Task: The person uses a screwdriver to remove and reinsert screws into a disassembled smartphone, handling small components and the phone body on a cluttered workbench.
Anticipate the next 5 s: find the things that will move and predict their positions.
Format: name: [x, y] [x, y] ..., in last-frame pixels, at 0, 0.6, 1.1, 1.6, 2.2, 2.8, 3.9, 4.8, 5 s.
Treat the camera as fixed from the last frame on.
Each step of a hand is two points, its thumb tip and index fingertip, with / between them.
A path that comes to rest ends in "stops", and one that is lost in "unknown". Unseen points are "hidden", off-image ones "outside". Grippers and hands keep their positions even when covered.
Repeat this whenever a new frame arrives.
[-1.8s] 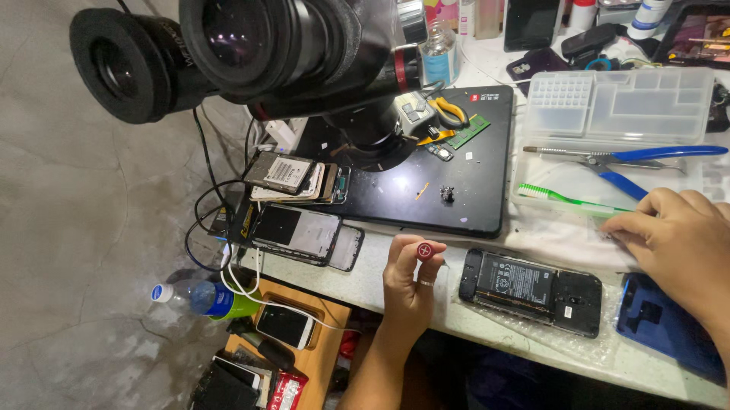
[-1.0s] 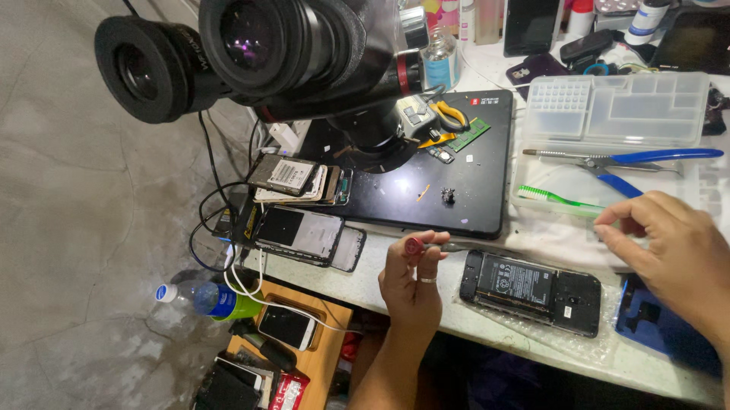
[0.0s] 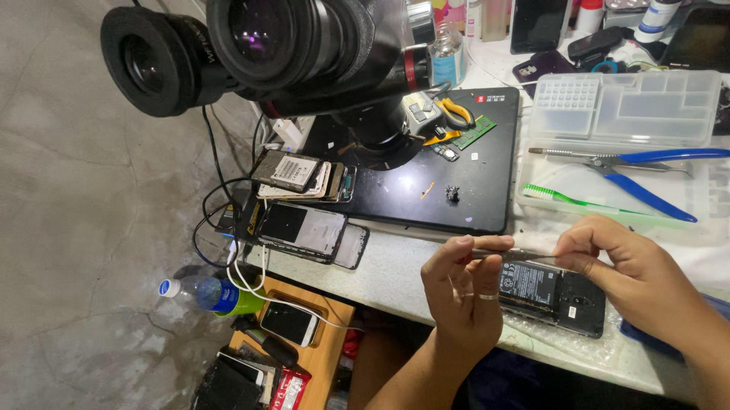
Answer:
precision screwdriver with red cap: [504, 254] [512, 254] [511, 255] [521, 263] [457, 246] [446, 241] [439, 243] [466, 234] [467, 233]
left hand: [493, 262]/[469, 240] [506, 261]/[478, 244] [502, 265]/[474, 249] [516, 269]/[490, 263] [456, 251]/[414, 226] [435, 232]/[409, 214] [437, 243]/[403, 219] [474, 233]/[465, 210] [475, 232]/[466, 208]
right hand: [567, 262]/[560, 256] [565, 260]/[562, 253] [569, 256]/[562, 253] [565, 257]/[561, 251] [632, 232]/[623, 200] [673, 175]/[671, 157] [539, 280]/[543, 264] [492, 294]/[501, 268] [492, 294]/[501, 269]

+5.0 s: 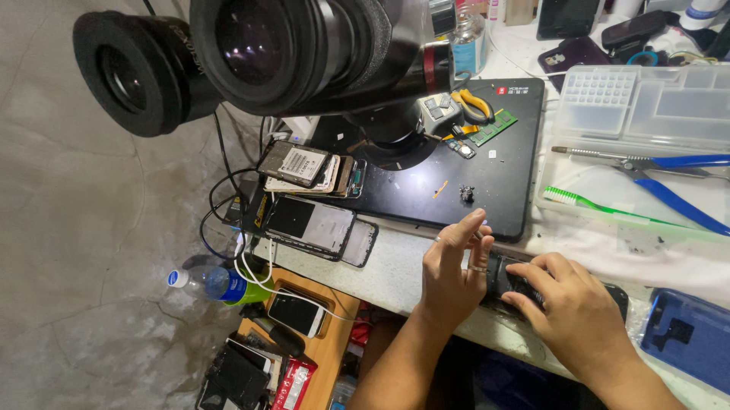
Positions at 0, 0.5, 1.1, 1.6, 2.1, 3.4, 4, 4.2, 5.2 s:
precision screwdriver with red cap: [480, 237] [494, 239] [494, 244] [497, 246] [500, 249] [497, 254] [504, 253] stops
left hand: [488, 236]/[480, 211] [496, 244]/[513, 210] [505, 231]/[506, 206] [508, 230]/[508, 212] [511, 235]/[509, 215] [498, 251]/[504, 228] [515, 254]/[515, 230] [507, 246]/[514, 226] [507, 240]/[516, 221]
right hand: [503, 298]/[514, 271] [503, 294]/[506, 251] [502, 296]/[506, 251] [503, 296]/[509, 252] [503, 295]/[510, 248] [506, 302]/[510, 259] [505, 304]/[512, 264] [505, 302]/[512, 258] [505, 303]/[508, 258]

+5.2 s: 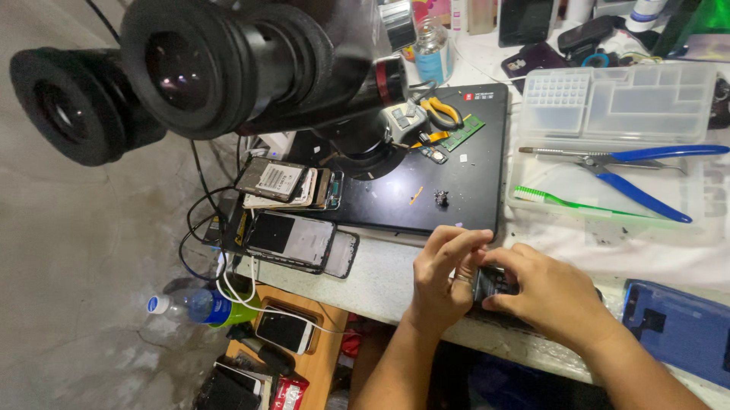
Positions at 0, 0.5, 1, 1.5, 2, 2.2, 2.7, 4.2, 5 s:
precision screwdriver with red cap: [477, 255] [480, 261] [481, 258] [435, 242] [437, 244] [433, 243] [457, 264] [484, 268] [445, 255]
left hand: [480, 243]/[487, 224] [482, 251]/[491, 235] [472, 256]/[492, 238] [434, 242]/[409, 217] [438, 245]/[416, 217] [434, 243]/[409, 218] [450, 269]/[412, 239] [497, 277]/[458, 243] [456, 257]/[434, 229]
right hand: [485, 306]/[486, 260] [485, 304]/[491, 259] [485, 300]/[485, 257] [636, 234]/[633, 223] [623, 237]/[624, 230] [614, 234]/[612, 226] [538, 265]/[539, 246] [533, 262]/[541, 240] [492, 286]/[492, 266]

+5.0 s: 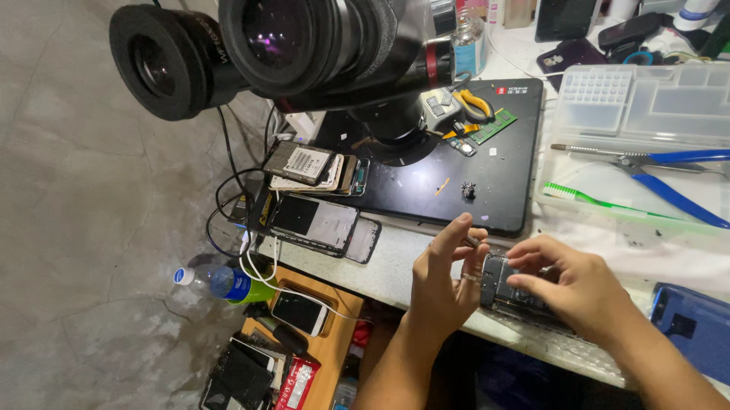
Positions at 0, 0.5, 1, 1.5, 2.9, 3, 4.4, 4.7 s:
precision screwdriver with red cap: [473, 243] [473, 240] [479, 243] [485, 244] [486, 243] [490, 243] [469, 244] [498, 246]
left hand: [483, 246]/[464, 216] [486, 242]/[471, 213] [487, 244]/[481, 215] [494, 231]/[493, 206] [497, 236]/[501, 215] [499, 242]/[499, 219] [482, 240]/[453, 209] [499, 246]/[504, 215]
right hand: [515, 279]/[515, 260] [504, 291]/[510, 265] [502, 284]/[508, 264] [496, 282]/[498, 258] [495, 282]/[499, 260] [497, 282]/[500, 256] [495, 269]/[498, 259] [498, 268]/[505, 261]

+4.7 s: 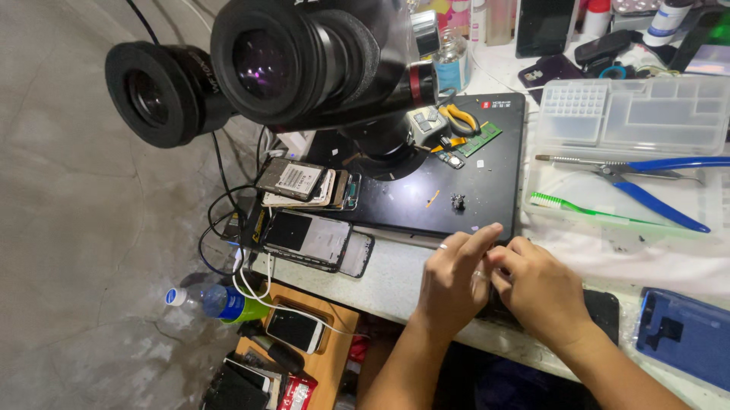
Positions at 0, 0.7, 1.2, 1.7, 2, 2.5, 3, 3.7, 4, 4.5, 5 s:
precision screwdriver with red cap: [488, 251] [412, 242] [407, 239] [411, 237] stops
left hand: [489, 251]/[493, 221] [419, 234]/[376, 215] [409, 229]/[376, 213] [415, 227]/[382, 210] stops
right hand: [490, 272]/[497, 265] [492, 273]/[489, 266] [521, 233]/[528, 228] [464, 190]/[463, 185] [455, 197]/[454, 189] [467, 194]/[461, 183] [451, 203]/[463, 191] [454, 195]/[457, 181] [462, 196]/[460, 182] stops

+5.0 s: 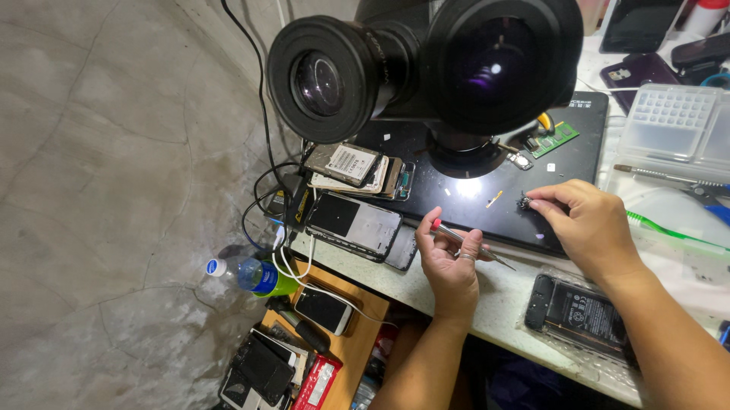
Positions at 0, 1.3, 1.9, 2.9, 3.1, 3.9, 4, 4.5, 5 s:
precision screwdriver with red cap: [472, 245] [469, 243] [501, 217] [503, 220] [503, 219] [505, 219] [503, 216] stops
left hand: [479, 233]/[442, 208] [473, 229]/[447, 197] [519, 214]/[512, 206] [514, 214]/[512, 207] [514, 215]/[515, 203] [516, 213]/[514, 203] [515, 210]/[515, 202] [512, 206]/[509, 206] [531, 218]/[518, 199]

